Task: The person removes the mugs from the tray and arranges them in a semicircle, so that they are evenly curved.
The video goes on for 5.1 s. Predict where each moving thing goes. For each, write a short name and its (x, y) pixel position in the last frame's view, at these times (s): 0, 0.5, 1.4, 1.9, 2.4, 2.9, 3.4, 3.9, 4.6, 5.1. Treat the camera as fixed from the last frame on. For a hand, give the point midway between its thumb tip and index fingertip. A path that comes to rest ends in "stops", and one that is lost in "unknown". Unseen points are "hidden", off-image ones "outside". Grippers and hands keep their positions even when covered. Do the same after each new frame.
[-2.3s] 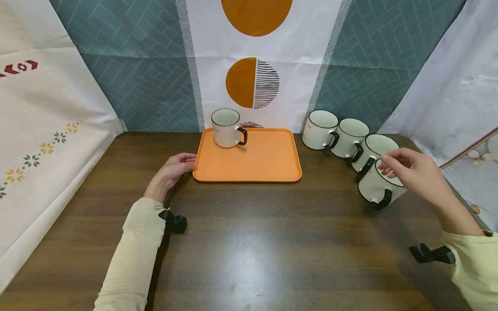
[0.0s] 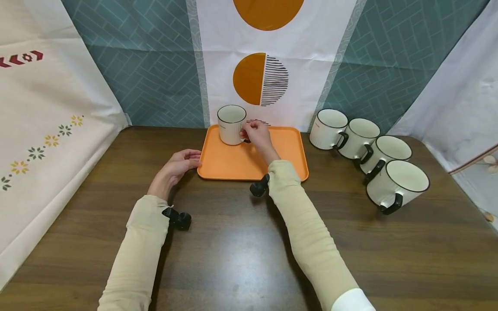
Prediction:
white mug with black handle: (232, 125) (232, 125) (245, 133) (261, 135) (274, 137) (293, 145) (317, 166) (335, 183) (351, 194) (363, 196)
right hand: (242, 125) (241, 129) (258, 132) (273, 135) (291, 138) (314, 148) (339, 170) (359, 189) (369, 212) (379, 215)

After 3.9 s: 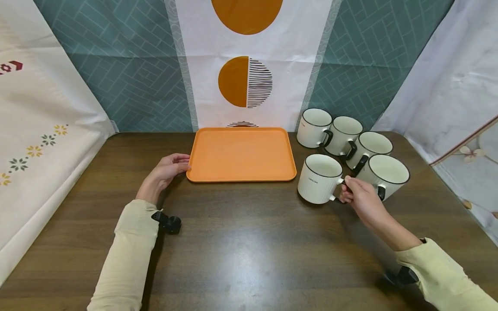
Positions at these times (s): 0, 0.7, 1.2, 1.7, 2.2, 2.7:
white mug with black handle: (320, 180) (336, 190) (347, 192) (354, 191) stops
right hand: (343, 184) (354, 206) (362, 209) (369, 210) (369, 210) (383, 199)

